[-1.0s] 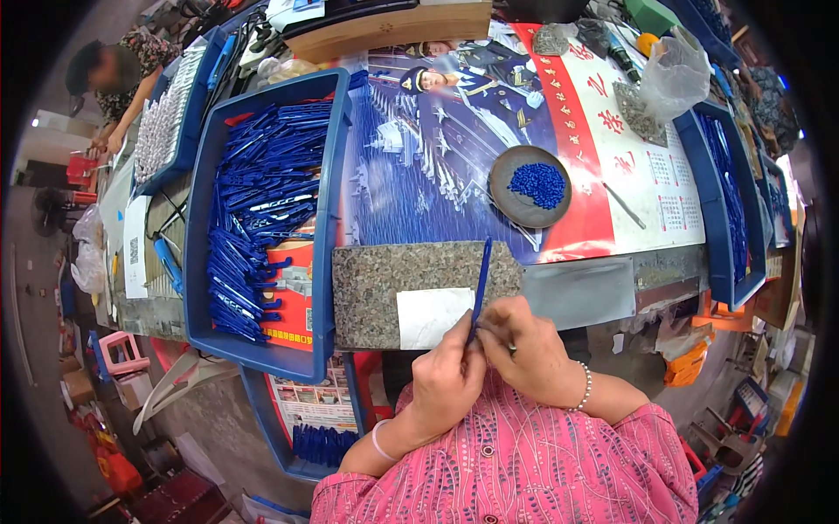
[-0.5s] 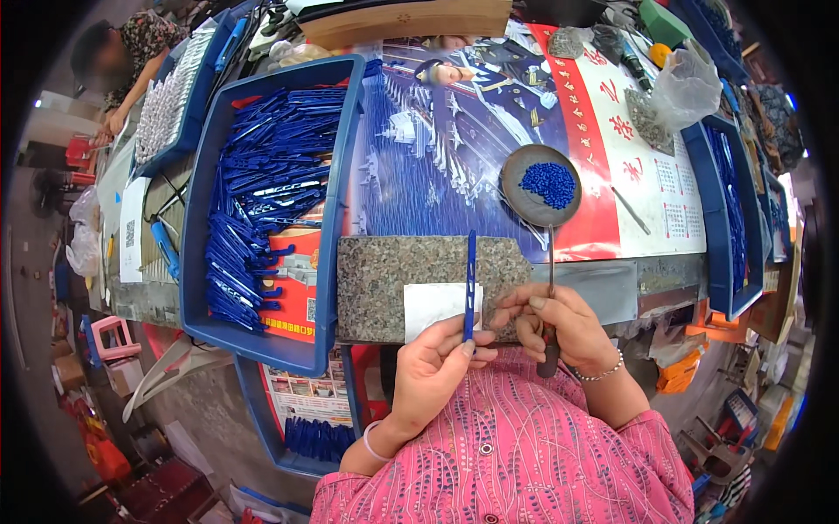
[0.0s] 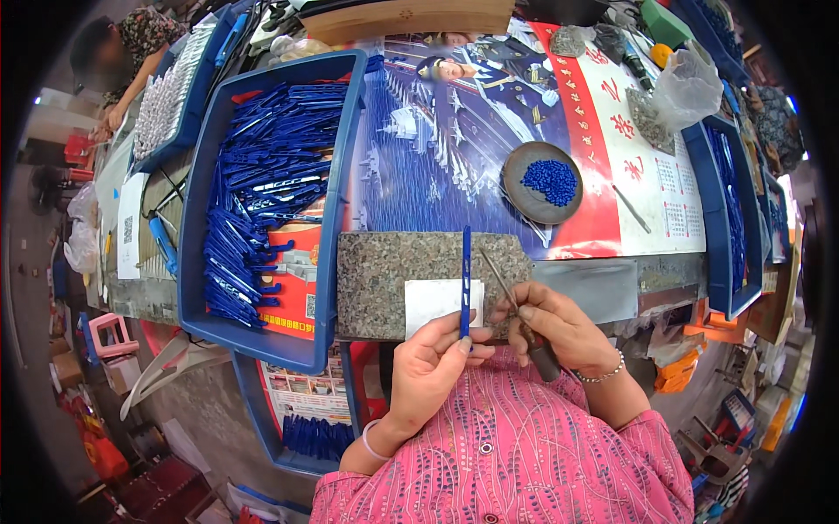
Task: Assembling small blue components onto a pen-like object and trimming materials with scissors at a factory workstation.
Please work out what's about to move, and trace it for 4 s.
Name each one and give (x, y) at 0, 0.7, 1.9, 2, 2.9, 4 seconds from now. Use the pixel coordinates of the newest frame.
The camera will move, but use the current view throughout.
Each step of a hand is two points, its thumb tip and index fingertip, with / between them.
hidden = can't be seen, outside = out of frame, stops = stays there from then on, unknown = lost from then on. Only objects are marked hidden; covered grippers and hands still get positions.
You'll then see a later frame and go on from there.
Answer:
blue pen-like plastic piece: (465, 283) (463, 282) (500, 300) (505, 304) (503, 304) (460, 295)
metal tool with dark handle: (519, 314) (513, 312) (537, 291) (535, 290) (528, 290) (522, 384)
left hand: (465, 341)/(471, 313) (462, 339)/(469, 312) (485, 357)/(496, 329) (489, 359)/(500, 332) (483, 350)/(492, 343) (459, 344)/(477, 349)
right hand: (523, 312)/(505, 313) (520, 305)/(491, 307) (513, 305)/(502, 288) (511, 307)/(502, 294) (498, 311)/(499, 302) (465, 364)/(463, 345)

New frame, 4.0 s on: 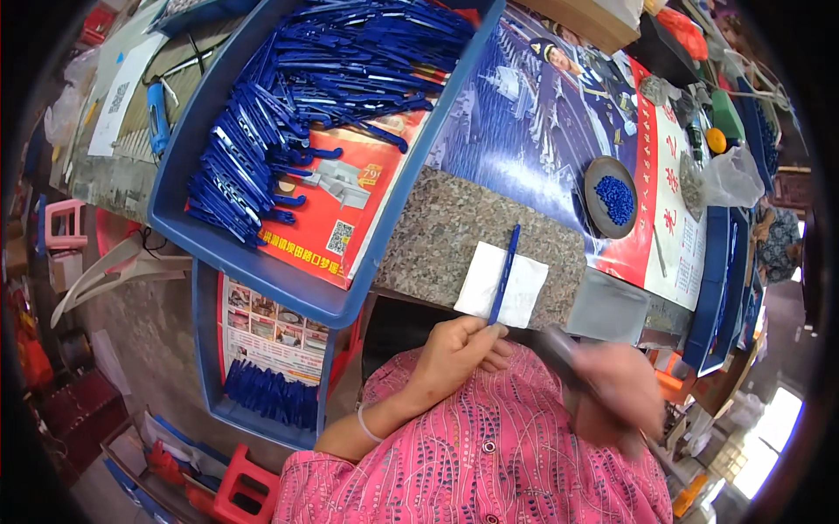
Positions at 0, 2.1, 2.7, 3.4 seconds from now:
blue pen-like plastic piece: (505, 275) (549, 319) (567, 314) (585, 326)
metal tool with dark handle: (583, 383) (585, 301) (599, 310) (614, 316)
left hand: (493, 326)/(504, 336) (516, 377)/(524, 376) (529, 349)/(528, 347) (534, 364)/(537, 357)
right hand: (529, 351)/(521, 330) (554, 317)/(543, 310) (572, 317)/(563, 311) (594, 328)/(584, 313)

